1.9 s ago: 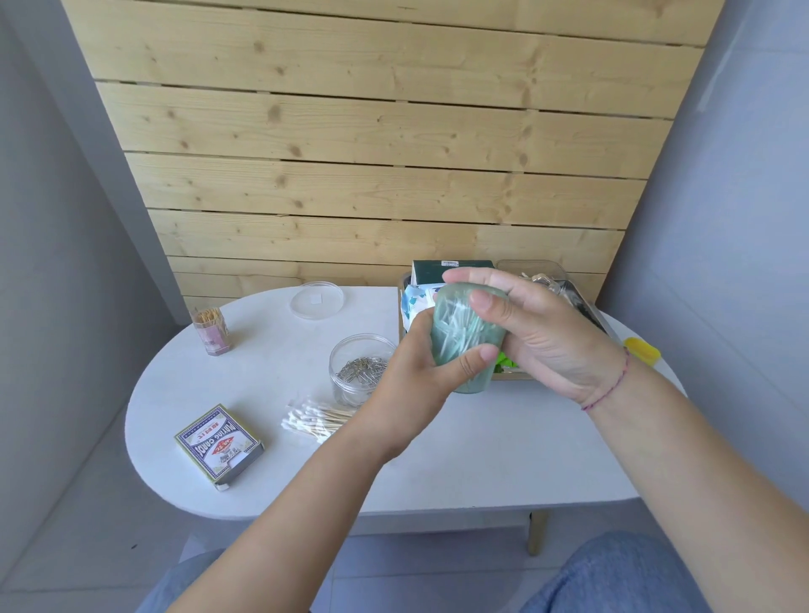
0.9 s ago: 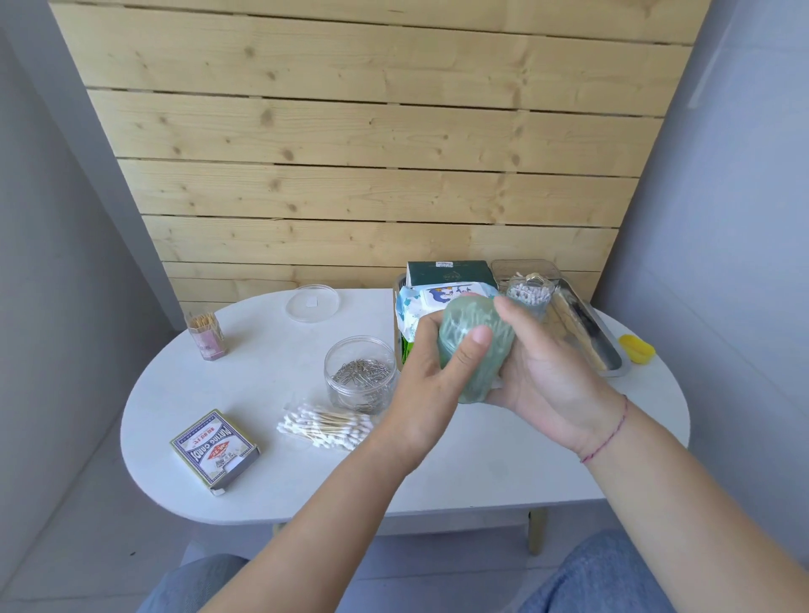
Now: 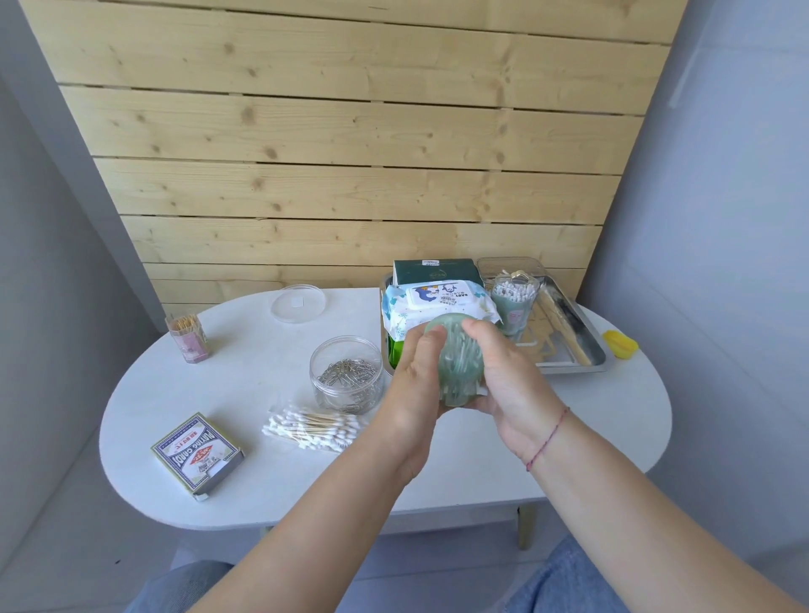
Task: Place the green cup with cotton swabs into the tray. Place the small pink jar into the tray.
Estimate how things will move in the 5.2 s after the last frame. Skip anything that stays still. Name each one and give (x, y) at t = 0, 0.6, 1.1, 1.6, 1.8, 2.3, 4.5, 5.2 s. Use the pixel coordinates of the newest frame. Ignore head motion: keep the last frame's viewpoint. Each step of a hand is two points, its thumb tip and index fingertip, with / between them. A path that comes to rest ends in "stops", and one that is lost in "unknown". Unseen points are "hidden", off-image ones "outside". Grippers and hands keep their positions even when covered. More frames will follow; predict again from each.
green translucent cup: (458, 360) (485, 364) (497, 352) (517, 353) (558, 356) (552, 307) stops
small pink toothpick jar: (188, 339) (188, 339) (188, 339) (188, 339) (188, 339) (188, 339) (191, 324) (403, 339)
yellow lid with pink top: (619, 344) (619, 344) (619, 344) (619, 344) (619, 344) (619, 344) (645, 340) (426, 309)
left hand: (442, 331)/(464, 323) (471, 326)/(488, 321) (520, 381)/(497, 327) (543, 359)/(525, 328) (579, 378)/(542, 331) (564, 349)/(550, 312) (225, 323)/(199, 319) (441, 350)/(417, 314)
right hand: (457, 320)/(434, 329) (487, 321)/(464, 339) (514, 308)/(474, 326) (516, 321)/(506, 305) (563, 371)/(544, 350) (537, 313)/(554, 306) (635, 346)/(658, 329) (413, 317)/(407, 274)

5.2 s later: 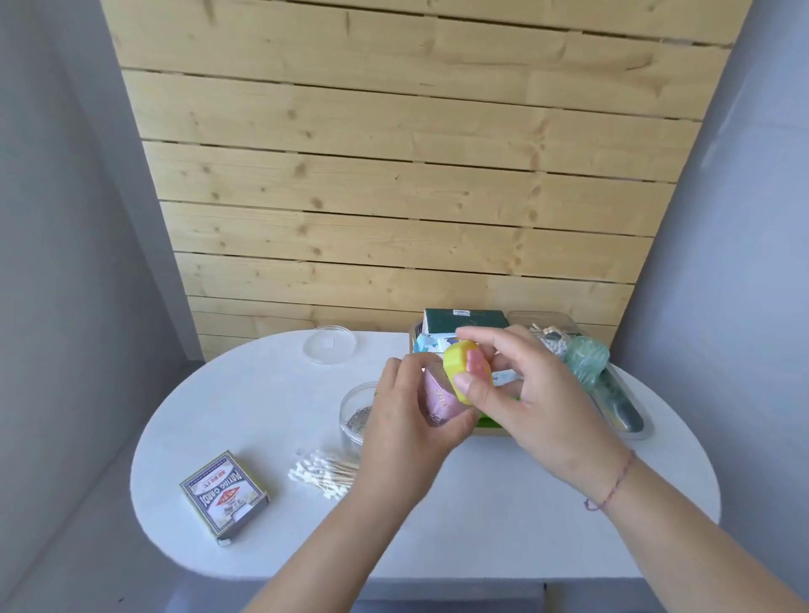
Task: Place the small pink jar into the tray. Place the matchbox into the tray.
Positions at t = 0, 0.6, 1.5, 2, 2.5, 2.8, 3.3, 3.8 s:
small pink toothpick jar: (440, 396) (463, 419) (565, 396) (549, 389) (542, 388) stops
yellow lid with pink top: (468, 369) (480, 386) (578, 371) (552, 369) stops
blue and white matchbox: (225, 495) (225, 495) (225, 495) (225, 495) (225, 495) (225, 495) (223, 495) (369, 420)
left hand: (480, 410)/(455, 372) (502, 420)/(462, 387) (578, 445)/(539, 388) (577, 415)/(574, 397) (508, 426)/(508, 396) (388, 434)/(407, 407) (185, 487)/(185, 495) (353, 428)/(358, 401)
right hand: (455, 377)/(449, 333) (457, 390)/(457, 358) (562, 396)/(575, 365) (549, 397)/(560, 373) (553, 389)/(564, 366) (438, 426)/(446, 405) (212, 542)/(247, 490) (402, 453)/(380, 391)

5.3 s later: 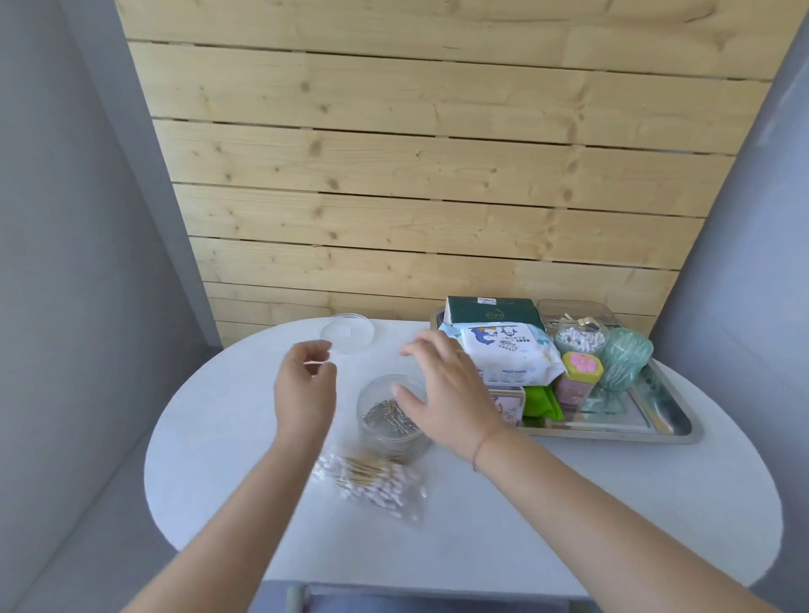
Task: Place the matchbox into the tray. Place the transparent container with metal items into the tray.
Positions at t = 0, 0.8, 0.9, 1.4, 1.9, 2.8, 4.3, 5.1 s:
transparent container of metal pins: (391, 418) (391, 418) (391, 418) (391, 418) (391, 418) (436, 420) (650, 403) (624, 404)
clear round lid: (346, 332) (333, 323) (327, 310) (377, 342) (383, 403) (436, 377) (666, 377) (633, 379)
left hand: (325, 366)/(334, 343) (317, 334)/(309, 322) (310, 328)/(301, 314) (296, 334)/(325, 346) (301, 394)/(323, 395) (393, 364)/(469, 388) (687, 434)/(681, 393) (655, 423)/(655, 413)
right hand: (398, 384)/(403, 355) (326, 352)/(342, 295) (318, 338)/(336, 268) (360, 386)/(360, 308) (371, 447)/(356, 377) (405, 423)/(381, 340) (704, 374)/(677, 376) (651, 376)/(645, 380)

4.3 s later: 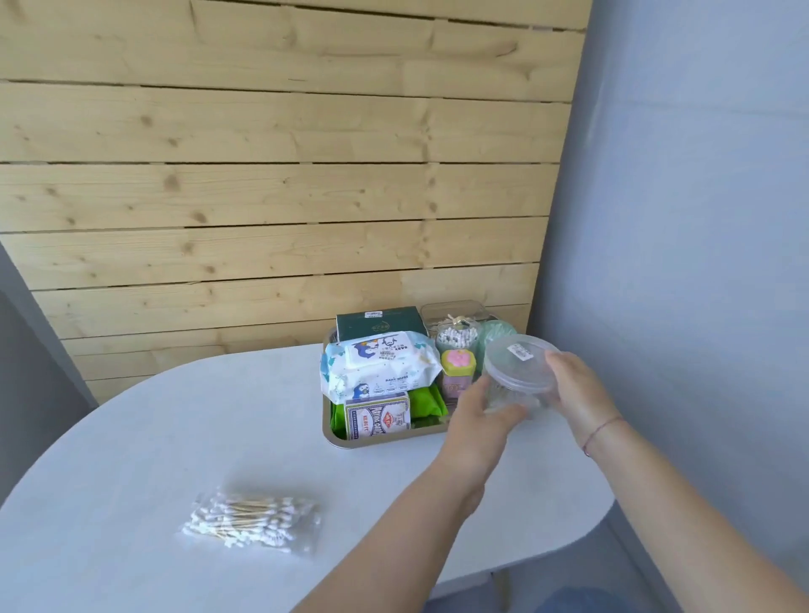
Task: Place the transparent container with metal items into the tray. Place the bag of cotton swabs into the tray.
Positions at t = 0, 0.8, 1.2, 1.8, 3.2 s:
clear round lid: (521, 360) (505, 366) stops
bag of cotton swabs: (252, 521) (252, 521) (252, 521) (258, 522) (450, 404)
left hand: (531, 409)/(526, 373) (516, 403)/(511, 394) (338, 475)/(358, 443) (229, 529)/(228, 483) (433, 481)/(441, 432)
right hand: (548, 353)/(530, 358) (520, 360)/(518, 364) (508, 364)/(515, 353) (264, 545)/(283, 489) (478, 416)/(470, 399)

